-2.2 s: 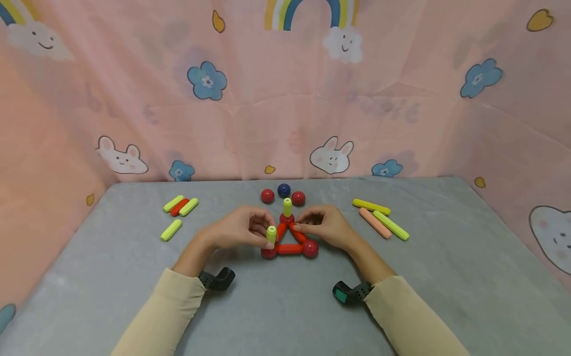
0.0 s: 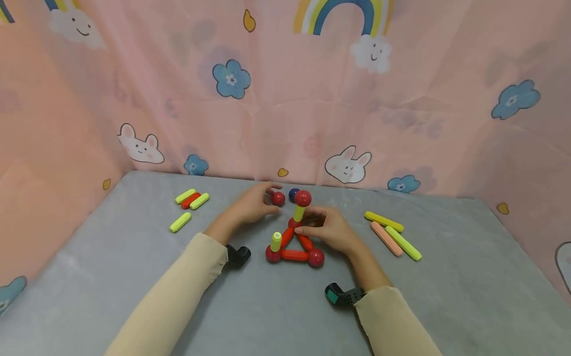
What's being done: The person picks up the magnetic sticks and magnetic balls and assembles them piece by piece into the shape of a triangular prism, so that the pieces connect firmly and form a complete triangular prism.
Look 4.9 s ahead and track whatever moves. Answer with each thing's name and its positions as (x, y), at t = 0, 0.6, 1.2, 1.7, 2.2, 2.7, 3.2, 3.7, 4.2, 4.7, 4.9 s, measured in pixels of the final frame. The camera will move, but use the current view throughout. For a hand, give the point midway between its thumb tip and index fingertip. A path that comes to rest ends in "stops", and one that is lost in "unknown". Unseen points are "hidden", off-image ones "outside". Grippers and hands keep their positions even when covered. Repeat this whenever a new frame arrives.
red magnetic ball: (278, 199) (272, 201) (280, 232) (281, 240) (282, 239) (277, 233) stops
long peach magnetic stick: (386, 238) (386, 238) (386, 238) (386, 238) (386, 238) (386, 238) (386, 238) (386, 238) (387, 238) (340, 216) (311, 220)
left hand: (288, 200) (285, 203) (292, 236) (293, 243) (295, 242) (290, 241) (289, 243) (288, 248) (289, 240) stops
right hand: (304, 222) (307, 221) (306, 225) (304, 221) (304, 224) (303, 226) (302, 226) (322, 221) (393, 238) (342, 223) (317, 226)

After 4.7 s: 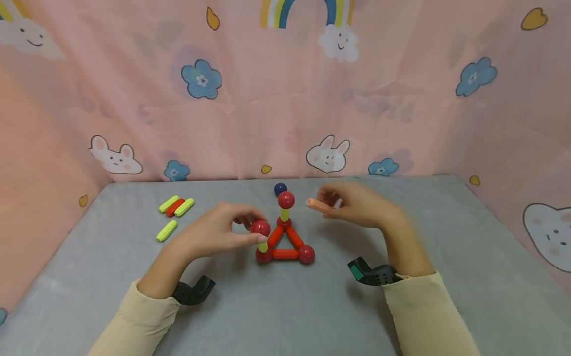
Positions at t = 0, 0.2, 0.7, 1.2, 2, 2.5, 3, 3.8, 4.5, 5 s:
red magnetic ball: (260, 229) (260, 228) (261, 230) (261, 231) (263, 233) (268, 233) (269, 233) (270, 234) (257, 222) (249, 207)
long peach magnetic stick: (322, 207) (294, 213) (284, 222) (278, 225) (278, 225) (277, 225) (279, 226) (281, 227) (277, 220) (272, 216)
right hand: (326, 213) (302, 218) (291, 227) (288, 227) (284, 229) (292, 225) (296, 219) stops

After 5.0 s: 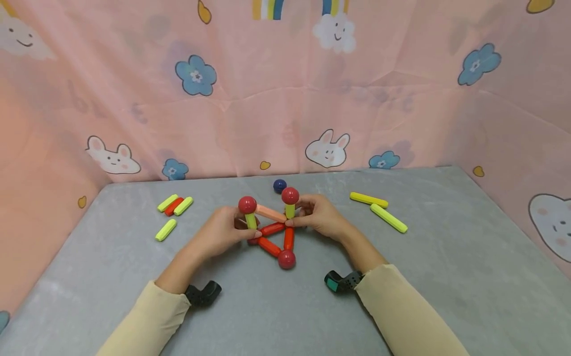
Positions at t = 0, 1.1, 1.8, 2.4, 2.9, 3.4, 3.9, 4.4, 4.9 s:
short lime magnetic stick: (183, 206) (183, 206) (183, 206) (186, 205) (191, 185) (268, 198) stops
left hand: (267, 230) (267, 225) (200, 200) (197, 206) (207, 189) (278, 200) (281, 205) (273, 208) (265, 212)

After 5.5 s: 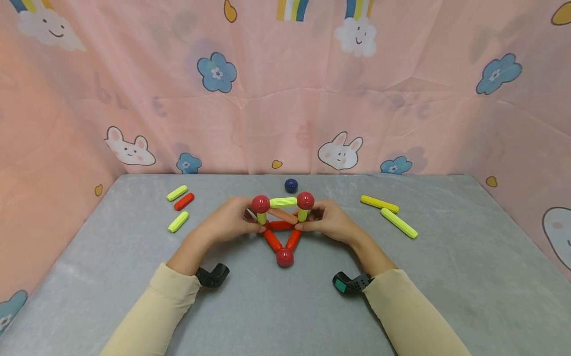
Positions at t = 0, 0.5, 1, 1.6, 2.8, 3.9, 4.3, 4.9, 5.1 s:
red magnetic ball: (260, 204) (262, 194) (263, 189) (264, 191) (264, 191) (264, 191) (264, 191) (264, 197) (263, 198)
short lime magnetic stick: (283, 202) (283, 196) stops
short lime magnetic stick: (178, 222) (178, 222) (178, 222) (178, 222) hidden (283, 235) (283, 235) (289, 237) (288, 238)
left hand: (274, 223) (274, 213) stops
right hand: (306, 224) (304, 222) (305, 220) (315, 215) (310, 218) stops

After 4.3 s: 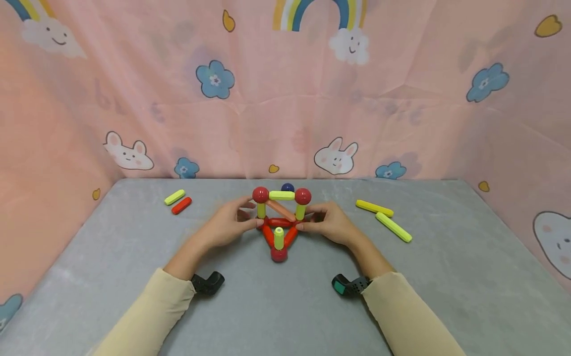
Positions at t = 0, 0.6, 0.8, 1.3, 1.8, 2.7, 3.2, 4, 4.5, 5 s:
blue magnetic ball: (287, 187) (287, 187) (287, 187) (287, 187) (290, 191) (282, 225) stops
long lime magnetic stick: (393, 227) (393, 227) (393, 227) (393, 227) (393, 227) (393, 227) (393, 227) (389, 228) (328, 204) (304, 228)
left hand: (269, 214) (274, 224) stops
right hand: (305, 222) (305, 221) (306, 221) (311, 196) (297, 191) (290, 224) (288, 229) (390, 229) (335, 207) (311, 226)

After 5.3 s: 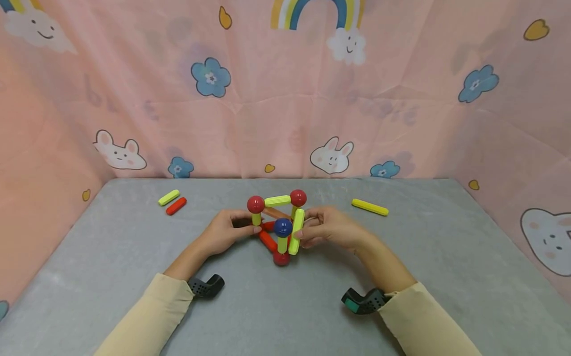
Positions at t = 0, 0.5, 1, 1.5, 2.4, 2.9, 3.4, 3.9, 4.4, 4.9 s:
blue magnetic ball: (283, 227) (283, 227) (283, 227) (283, 227) (272, 233) (284, 233) stops
long lime magnetic stick: (296, 231) (294, 230) (292, 228) (289, 225) (292, 219) stops
long yellow magnetic stick: (370, 207) (370, 207) (370, 207) (370, 207) (370, 207) (370, 207) (370, 207) (367, 206) (369, 207) (343, 214)
right hand: (303, 229) (301, 227) (300, 225) (298, 224) (284, 250) (289, 247) unknown

